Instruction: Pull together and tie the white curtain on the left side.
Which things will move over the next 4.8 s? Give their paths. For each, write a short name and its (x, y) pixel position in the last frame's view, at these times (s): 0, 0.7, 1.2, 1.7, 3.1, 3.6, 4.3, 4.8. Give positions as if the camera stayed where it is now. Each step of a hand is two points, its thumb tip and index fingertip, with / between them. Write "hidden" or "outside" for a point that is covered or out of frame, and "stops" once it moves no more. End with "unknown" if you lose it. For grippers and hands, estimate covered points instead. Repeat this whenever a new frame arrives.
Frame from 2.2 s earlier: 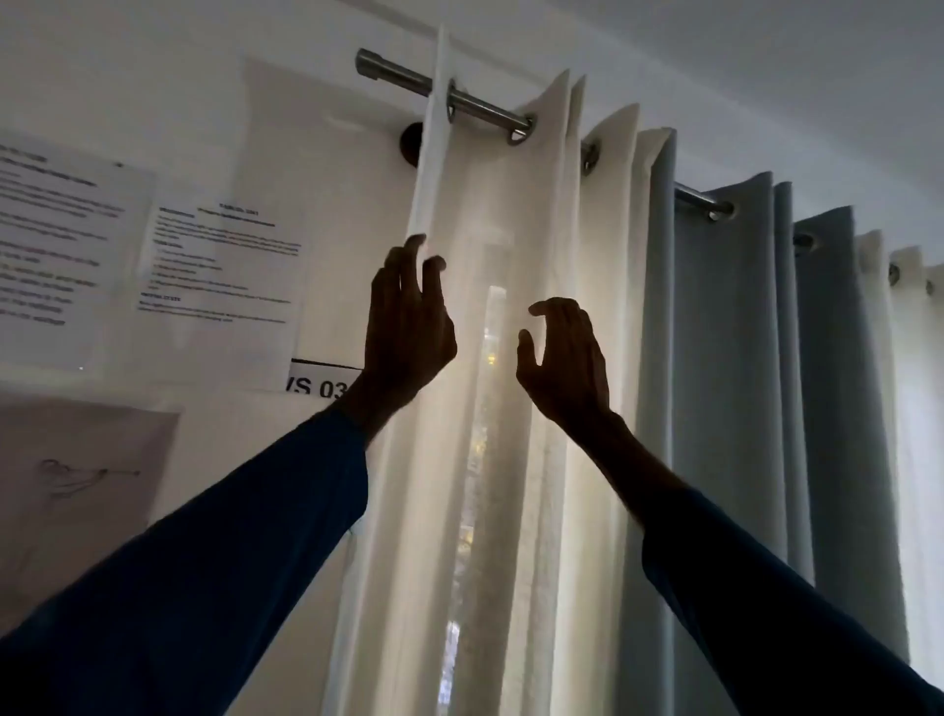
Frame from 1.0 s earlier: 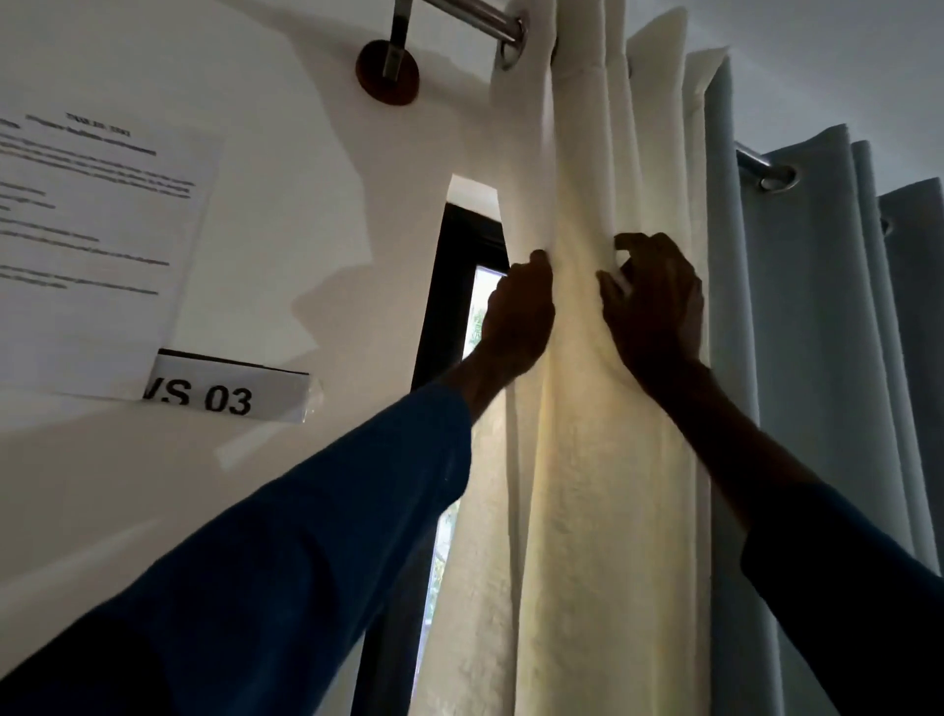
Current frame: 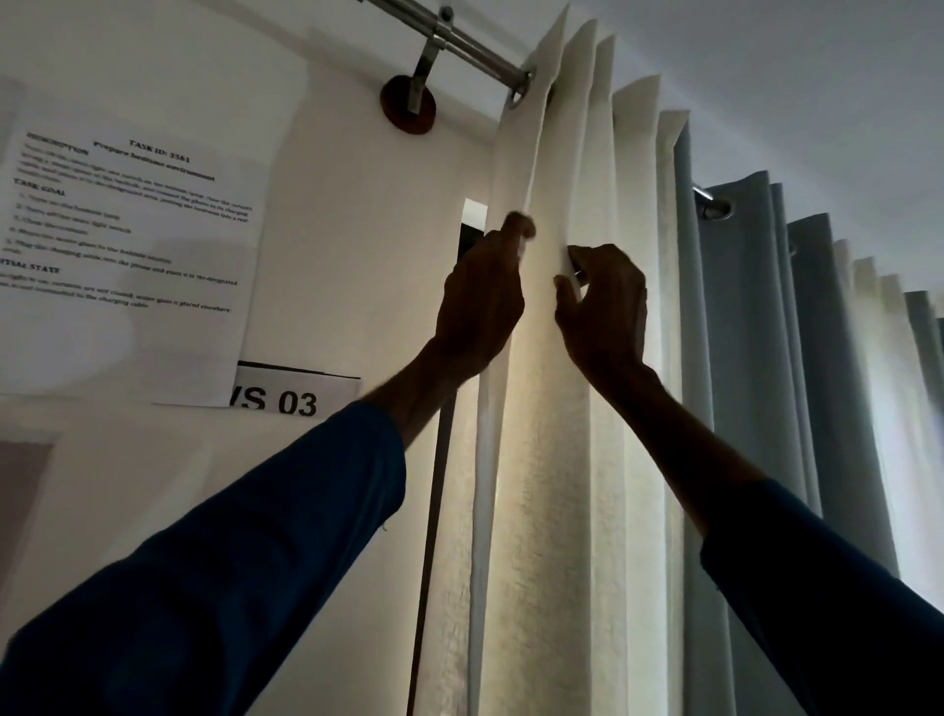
white curtain: (561, 421) (556, 429) (560, 409) (518, 427) (546, 413) (519, 413) (525, 429) (535, 440)
left hand: (516, 249)/(524, 226) (503, 258)/(492, 278) (513, 289)/(497, 245) (481, 292)/(485, 307) (483, 308)/(473, 298) (483, 302)/(468, 269) (513, 318)/(504, 307) (525, 301)/(508, 336)
right hand: (564, 276)/(571, 258) (508, 312)/(508, 310) (571, 295)/(614, 282) (502, 310)/(501, 330) (604, 323)/(643, 309) (515, 285)/(528, 301) (521, 320)/(521, 319) (513, 338)/(509, 333)

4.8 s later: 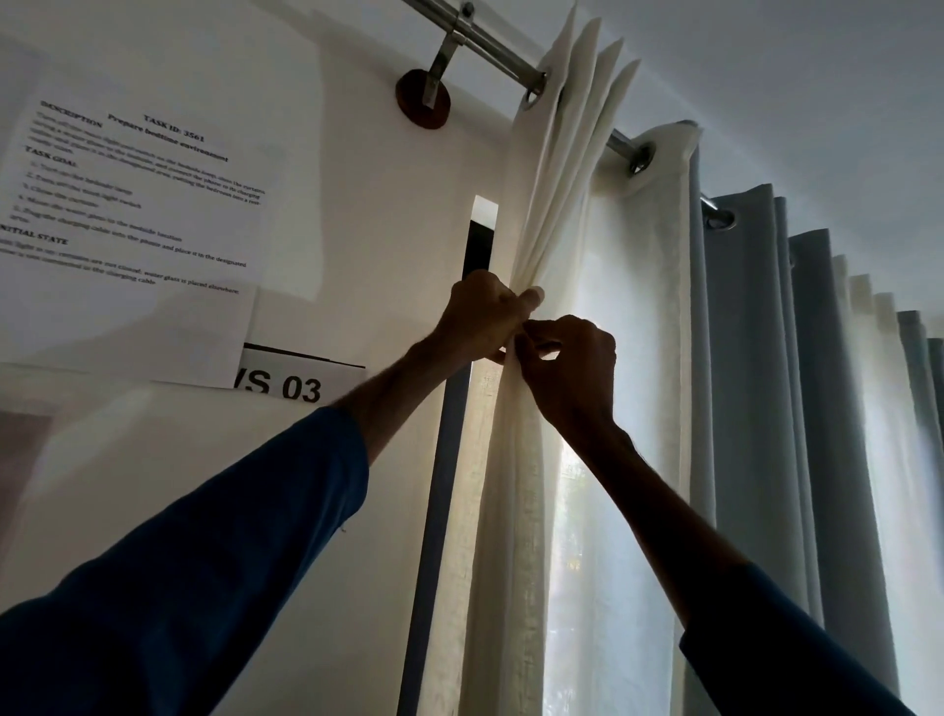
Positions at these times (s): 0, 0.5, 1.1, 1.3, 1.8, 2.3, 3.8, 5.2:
white curtain: (538, 435) (559, 408) (539, 403) (522, 410) (516, 425) (516, 435) (533, 469) outside
left hand: (535, 296)/(516, 330) (534, 329)/(511, 325) (524, 340)/(510, 330) (518, 335)/(505, 320) (526, 342)/(516, 317) (536, 325)/(527, 345) (523, 378)/(506, 360) (524, 602)/(495, 588)
right hand: (522, 332)/(517, 327) (622, 347)/(666, 319) (607, 339)/(619, 345) (549, 299)/(564, 310) (545, 334)/(533, 319) (538, 357)/(535, 343) (535, 400)/(545, 410) (541, 616)/(563, 592)

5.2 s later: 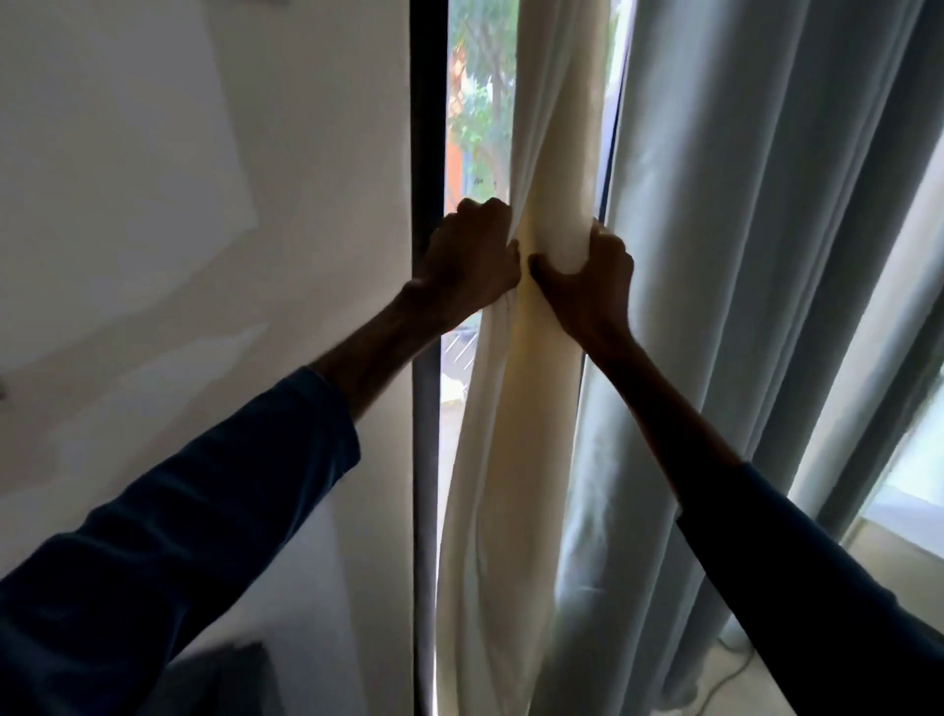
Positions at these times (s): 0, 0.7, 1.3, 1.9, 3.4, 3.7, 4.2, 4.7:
white curtain: (531, 332) (521, 368) (533, 403) (517, 432) (515, 460) (497, 470) (514, 474) (511, 472)
white fabric tie strap: hidden hidden hidden hidden (410, 662) (413, 700) (405, 631) (431, 542)
left hand: (521, 238)/(492, 230) (529, 428)/(518, 425) (516, 448)/(498, 442) (493, 563)/(477, 544) (441, 596)/(455, 580) (448, 609)/(458, 595) (446, 608)/(447, 592) (444, 537)/(444, 535)
right hand: (538, 251)/(563, 230) (492, 476)/(507, 431) (517, 481)/(512, 484) (490, 479)/(509, 483) (489, 514)/(507, 508) (459, 554)/(472, 550) (481, 558)/(487, 550) (481, 572)/(481, 552)

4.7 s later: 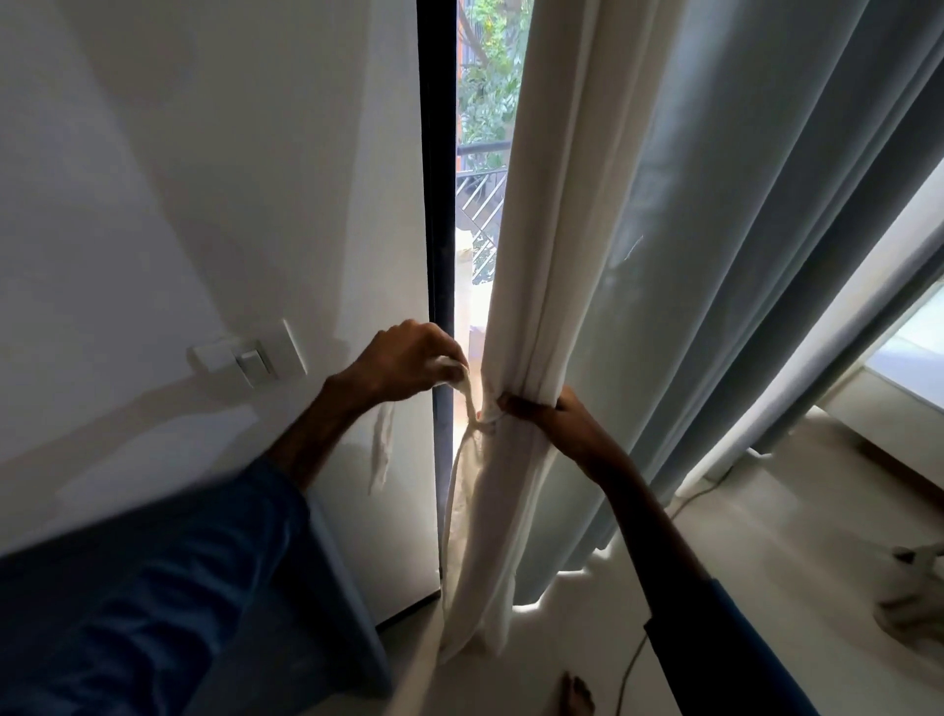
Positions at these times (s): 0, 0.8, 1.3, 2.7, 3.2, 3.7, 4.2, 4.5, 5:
white curtain: (538, 303) (530, 301) (530, 293) (505, 288) (516, 280) (515, 288) (516, 297) stops
white fabric tie strap: (454, 372) (482, 409) hidden (561, 393) (501, 421) (494, 410) (486, 407) (472, 403) (552, 408)
left hand: (467, 367)/(467, 366) (492, 400)/(484, 401) (550, 387)/(503, 374) (496, 352)/(487, 361) (517, 345)/(495, 384) (519, 361)/(497, 382) (495, 409)/(483, 417) (462, 397)/(459, 405) (477, 421)/(491, 408)
right hand: (505, 399)/(505, 381) (491, 406)/(491, 382) (507, 383)/(508, 372) (554, 405)/(569, 381) (449, 456)/(457, 434) (505, 426)/(506, 413) (501, 406)/(500, 395) (505, 421)/(500, 416) (502, 440)/(498, 433)

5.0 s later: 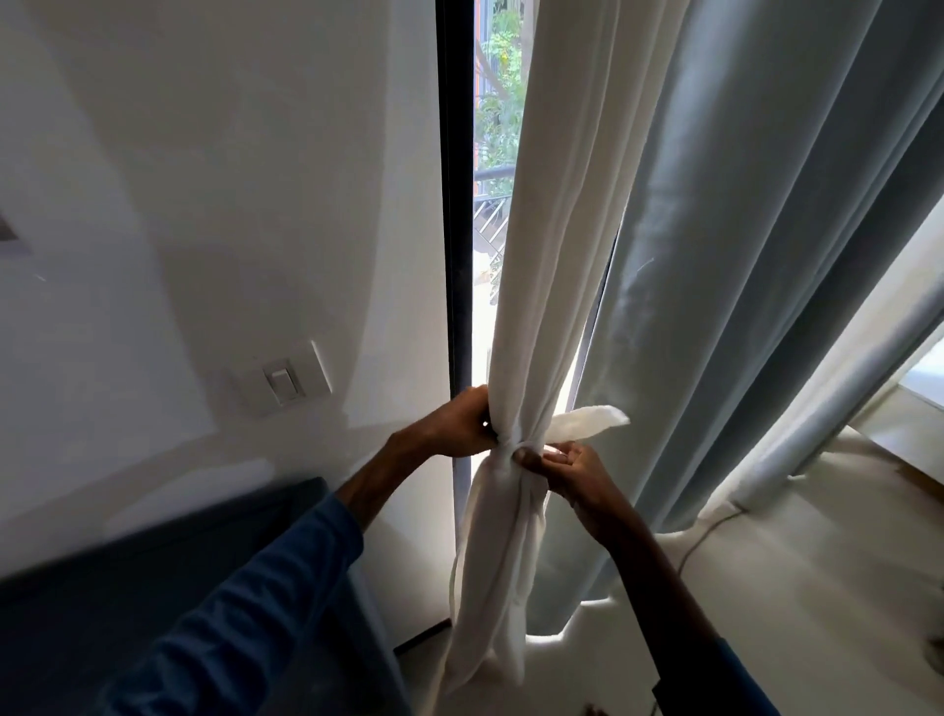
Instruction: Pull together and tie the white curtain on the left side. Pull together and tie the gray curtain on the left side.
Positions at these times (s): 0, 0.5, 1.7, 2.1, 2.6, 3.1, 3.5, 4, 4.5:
white curtain: (535, 317) (520, 315) (536, 299) (534, 301) (532, 306) (536, 315) outside stops
white fabric tie strap: (568, 425) (590, 422) (514, 401) (511, 422) (520, 419) (527, 407) (513, 361) hidden hidden
left hand: (495, 438)/(508, 425) (528, 401)/(520, 398) (506, 419)/(503, 433) (512, 413)/(511, 431) (514, 407)/(502, 428) (513, 388)/(494, 433) (585, 368)/(575, 390) (821, 59)/(789, 37) outside
right hand: (520, 456)/(516, 450) (583, 413)/(566, 406) (517, 400)/(516, 394) (521, 419)/(507, 415) (546, 415)/(526, 397) (564, 412)/(539, 395) (633, 370)/(612, 361) (886, 93)/(867, 81) outside

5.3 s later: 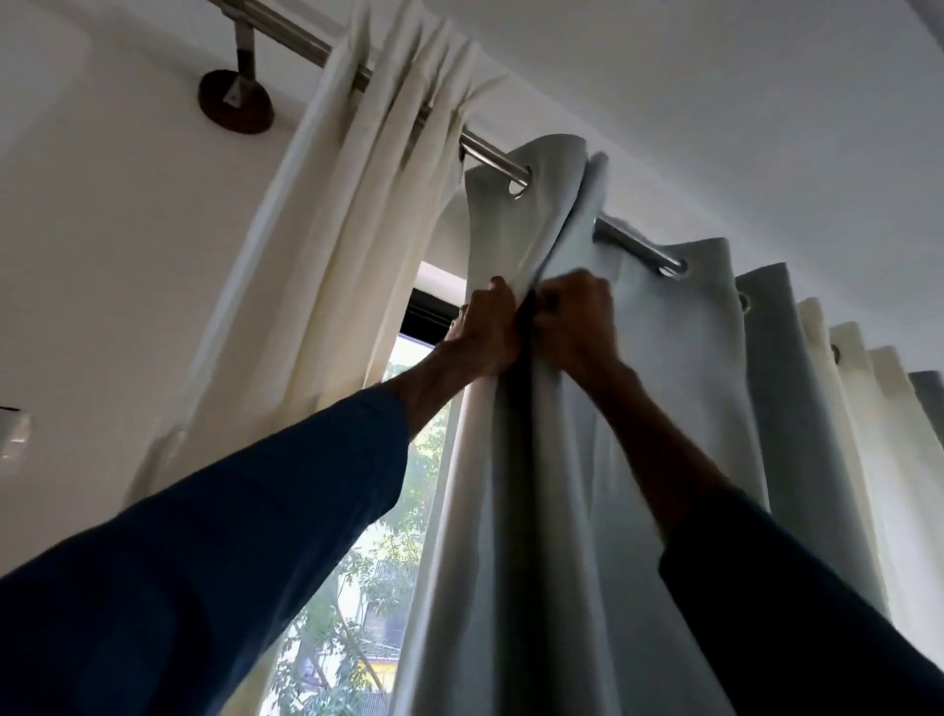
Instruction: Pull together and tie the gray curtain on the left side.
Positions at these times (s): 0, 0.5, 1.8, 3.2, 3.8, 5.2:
gray curtain: (590, 458) (633, 488) (651, 542) (649, 537) (660, 551) (605, 532)
left hand: (511, 323)/(496, 298) (558, 339)/(551, 305) (586, 331)/(555, 353) (571, 376)/(554, 373) (586, 411)/(554, 403) (597, 382)/(556, 387)
right hand: (551, 323)/(563, 332) (607, 345)/(619, 359) (582, 389)/(584, 406) (596, 397)/(607, 409) (638, 412)/(629, 431) (593, 365)/(588, 381)

